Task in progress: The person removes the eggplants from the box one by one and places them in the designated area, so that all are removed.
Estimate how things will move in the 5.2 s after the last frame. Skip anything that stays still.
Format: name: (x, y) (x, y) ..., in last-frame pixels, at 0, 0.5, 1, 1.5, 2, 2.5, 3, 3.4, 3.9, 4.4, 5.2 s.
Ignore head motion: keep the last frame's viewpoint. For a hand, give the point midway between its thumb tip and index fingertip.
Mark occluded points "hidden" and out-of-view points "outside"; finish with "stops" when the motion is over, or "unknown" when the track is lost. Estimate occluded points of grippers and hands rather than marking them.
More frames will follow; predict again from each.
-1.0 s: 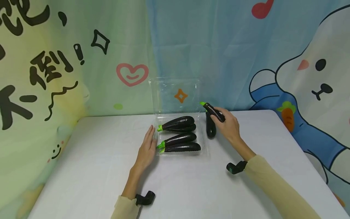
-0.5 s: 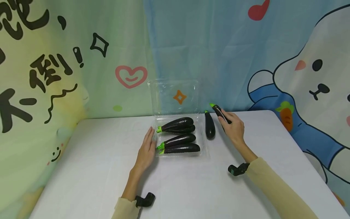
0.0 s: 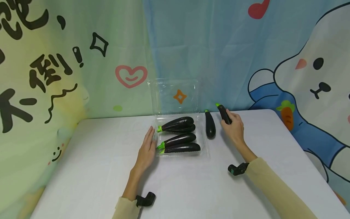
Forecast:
dark purple eggplant: (225, 115) (224, 117) (223, 118) (221, 120) (221, 120) (220, 121) (219, 122) stops
right hand: (228, 114) (226, 115) (226, 117) (224, 118) (224, 119) (224, 117) (222, 118) (221, 113) (212, 112) (192, 118) (178, 121)

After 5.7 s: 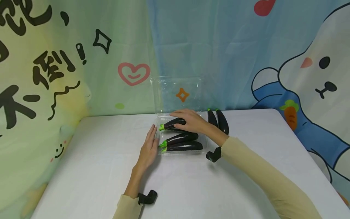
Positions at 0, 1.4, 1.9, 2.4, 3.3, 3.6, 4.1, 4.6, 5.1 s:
dark purple eggplant: (177, 123) (176, 124) (176, 125) (179, 124) (184, 118) (187, 116) (192, 115) (199, 114) (215, 112)
right hand: (176, 120) (176, 124) (178, 125) (180, 123) (185, 118) (189, 116) (193, 114) (201, 113) (217, 111)

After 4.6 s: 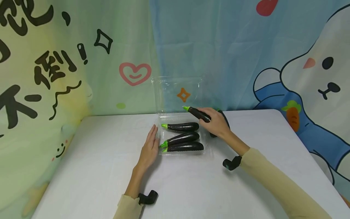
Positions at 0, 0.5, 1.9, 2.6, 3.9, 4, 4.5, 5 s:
dark purple eggplant: (200, 114) (216, 112) (238, 119) (235, 118) (234, 119) (234, 119) (234, 122) (234, 122)
right hand: (202, 114) (218, 111) (241, 117) (238, 116) (237, 116) (237, 116) (236, 108) (204, 120)

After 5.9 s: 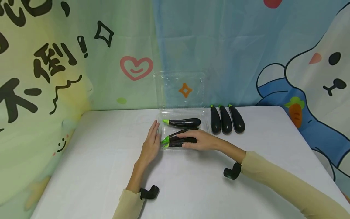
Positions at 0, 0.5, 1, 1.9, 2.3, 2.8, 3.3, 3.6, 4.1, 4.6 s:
dark purple eggplant: (185, 142) (184, 142) (184, 142) (184, 142) (184, 142) (183, 137) (190, 125) (194, 124) (202, 125) (215, 129)
dark purple eggplant: (180, 133) (179, 132) (179, 131) (179, 132) (180, 132) (183, 137) (187, 142) stops
right hand: (184, 140) (181, 140) (182, 139) (183, 142) (183, 142) (184, 136) (192, 123) (195, 122) (203, 122) (218, 126)

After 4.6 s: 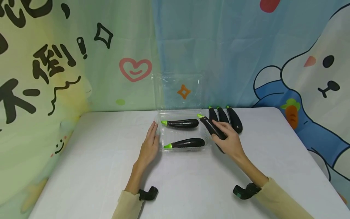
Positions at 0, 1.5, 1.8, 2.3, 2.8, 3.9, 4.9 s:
dark purple eggplant: (213, 130) (229, 143) (229, 150) (229, 153) (224, 157) (221, 157) (221, 162)
right hand: (216, 126) (231, 141) (232, 146) (231, 148) (225, 151) (222, 151) (222, 147)

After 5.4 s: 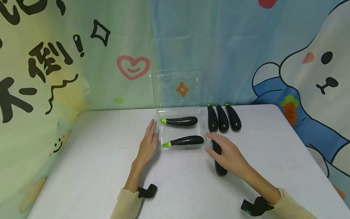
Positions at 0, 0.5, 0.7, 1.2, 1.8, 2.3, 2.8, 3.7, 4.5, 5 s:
dark purple eggplant: (180, 121) (180, 121) (180, 121) (179, 123) (179, 122) (177, 124) (177, 125) (192, 123) (214, 135) (229, 140)
right hand: (210, 141) (197, 136) (192, 132) (182, 123) (176, 122) (175, 124) (175, 124) (193, 120) (214, 132) (227, 135)

